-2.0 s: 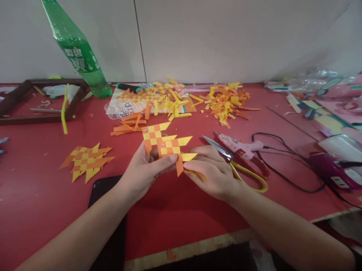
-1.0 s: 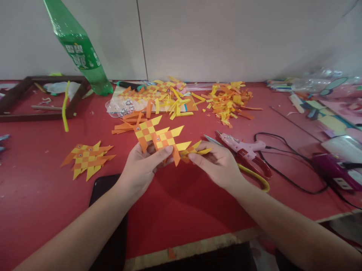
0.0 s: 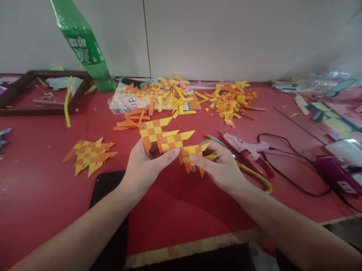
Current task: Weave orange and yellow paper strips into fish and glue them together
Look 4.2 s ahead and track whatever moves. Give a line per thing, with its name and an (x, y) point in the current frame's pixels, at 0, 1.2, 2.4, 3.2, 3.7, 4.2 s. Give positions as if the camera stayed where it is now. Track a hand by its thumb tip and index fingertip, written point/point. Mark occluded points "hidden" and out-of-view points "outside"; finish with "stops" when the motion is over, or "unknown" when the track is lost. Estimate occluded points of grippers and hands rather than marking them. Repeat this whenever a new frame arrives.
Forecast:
pair of joined orange and yellow woven paper fish: (162, 137) (167, 141) (173, 139) (170, 137) (171, 137) (173, 138)
single orange and yellow woven paper fish: (193, 156) (196, 158) (191, 168) stops
left hand: (181, 149)/(171, 137) (187, 153)/(179, 143) (192, 162)/(182, 149) (190, 162)/(181, 147) stops

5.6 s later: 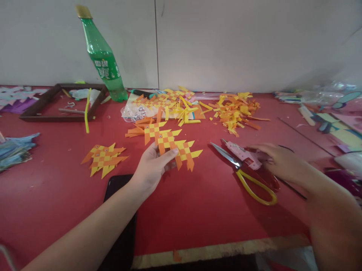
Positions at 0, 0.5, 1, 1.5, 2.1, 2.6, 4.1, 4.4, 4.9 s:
pair of joined orange and yellow woven paper fish: (160, 136) (155, 132) (152, 132) (152, 132) stops
single orange and yellow woven paper fish: (184, 151) (180, 147) (177, 146) (180, 146) stops
pink hot glue gun: (243, 154) (256, 152) (226, 166) (224, 168) stops
left hand: (180, 148)/(172, 148) (176, 144)/(168, 140) (176, 145)/(167, 141) (177, 145)/(168, 142) (178, 147)/(170, 142) stops
right hand: (264, 158)/(246, 150) (230, 154)/(224, 148) (220, 166)/(215, 158) (220, 167)/(217, 163) (220, 167)/(220, 167) (220, 167)/(222, 168) (221, 167)/(220, 166) (222, 168)/(223, 170) (222, 167)/(224, 170)

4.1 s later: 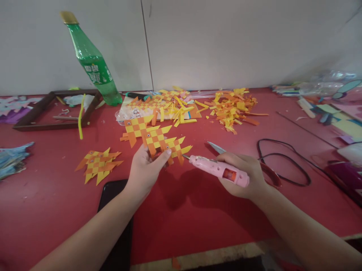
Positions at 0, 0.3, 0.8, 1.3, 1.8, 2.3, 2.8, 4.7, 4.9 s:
pair of joined orange and yellow woven paper fish: (148, 134) (149, 134) (148, 134) (147, 133) (144, 135) (145, 137) (144, 135) hidden (162, 147)
single orange and yellow woven paper fish: (175, 148) (175, 148) (175, 148) (176, 148) (173, 148) (172, 150) (169, 148) (162, 177) (187, 169)
pink hot glue gun: (218, 169) (217, 169) (216, 168) (216, 166) (213, 151) (229, 139) (236, 138) (247, 141) (247, 141)
right hand: (219, 167)/(217, 166) (219, 167)/(220, 170) (219, 167)/(221, 169) (221, 166)/(220, 165) (221, 158)/(217, 150) (235, 142)/(230, 134) (236, 136)/(238, 129) (157, 191)/(165, 166) (186, 172)/(185, 161)

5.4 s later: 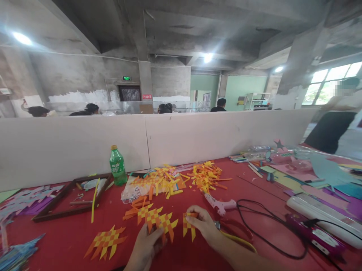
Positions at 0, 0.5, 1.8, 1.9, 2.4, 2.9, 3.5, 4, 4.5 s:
pair of joined orange and yellow woven paper fish: (157, 219) (160, 220) (163, 219) (164, 219) (164, 220) (166, 220) (166, 222) (165, 223) (166, 225)
single orange and yellow woven paper fish: (189, 222) (188, 232) (184, 237) (184, 237) (184, 239) (185, 242) (186, 244) (185, 243) (184, 246)
left hand: (168, 226)/(160, 223) (169, 226)/(162, 221) (170, 226)/(164, 219) (170, 226)/(164, 219) (173, 229)/(165, 219) (174, 231)/(167, 220) (179, 235)/(176, 225) (179, 236)/(177, 230) (179, 242)/(173, 237)
right hand: (186, 217)/(189, 219) (183, 225)/(188, 227) (180, 236)/(182, 219) (180, 235)/(182, 222) (179, 236)/(187, 236) (178, 241)/(183, 239) (177, 240)/(187, 242) (177, 240)/(183, 242) (176, 243)/(184, 244)

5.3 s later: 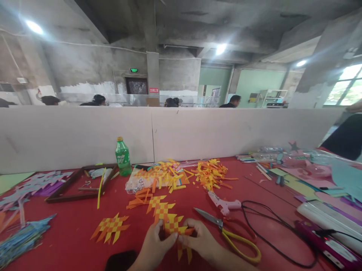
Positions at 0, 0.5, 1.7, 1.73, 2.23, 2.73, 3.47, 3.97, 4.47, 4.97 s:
pair of joined orange and yellow woven paper fish: (166, 218) (166, 217) (168, 218) (168, 218) (169, 219) (163, 214) (151, 209) (153, 207) (159, 209) (158, 210)
single orange and yellow woven paper fish: (184, 240) (185, 241) (185, 241) (185, 241) (184, 242) (182, 231) (172, 218) (173, 218) (177, 221) (176, 222)
pink hot glue gun: (223, 204) (223, 204) (223, 204) (223, 204) (223, 204) (223, 204) (220, 214) (218, 222) (203, 234) (202, 233)
left hand: (181, 232)/(176, 224) (180, 234)/(177, 224) (181, 233)/(178, 228) (180, 233)/(178, 229) (181, 235)/(175, 235) (175, 224)/(170, 222) (166, 214)/(160, 212) (167, 215)/(162, 211) (172, 220)/(167, 215) (173, 220)/(166, 217)
right hand: (178, 238)/(185, 237) (177, 237)/(184, 236) (183, 238)/(185, 234) (183, 238)/(185, 236) (184, 234)/(184, 237) (189, 225)/(190, 228) unknown

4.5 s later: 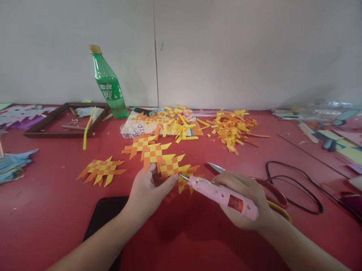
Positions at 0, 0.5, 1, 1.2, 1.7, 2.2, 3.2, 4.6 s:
pink hot glue gun: (222, 196) (219, 194) (220, 194) (220, 195) (220, 194) (220, 194) (220, 193) (231, 161)
left hand: (179, 175)/(172, 167) (180, 176)/(171, 170) (179, 175)/(171, 168) (180, 176)/(170, 170) (179, 175)/(169, 173) (180, 177)/(171, 173) (180, 176)/(170, 173) (175, 169)/(167, 166)
right hand: (221, 192)/(216, 190) (221, 190)/(216, 191) (222, 190)/(219, 194) (221, 190)/(219, 194) (221, 190)/(221, 195) (223, 189)/(225, 198) (223, 190)/(226, 199) (244, 165)/(229, 153)

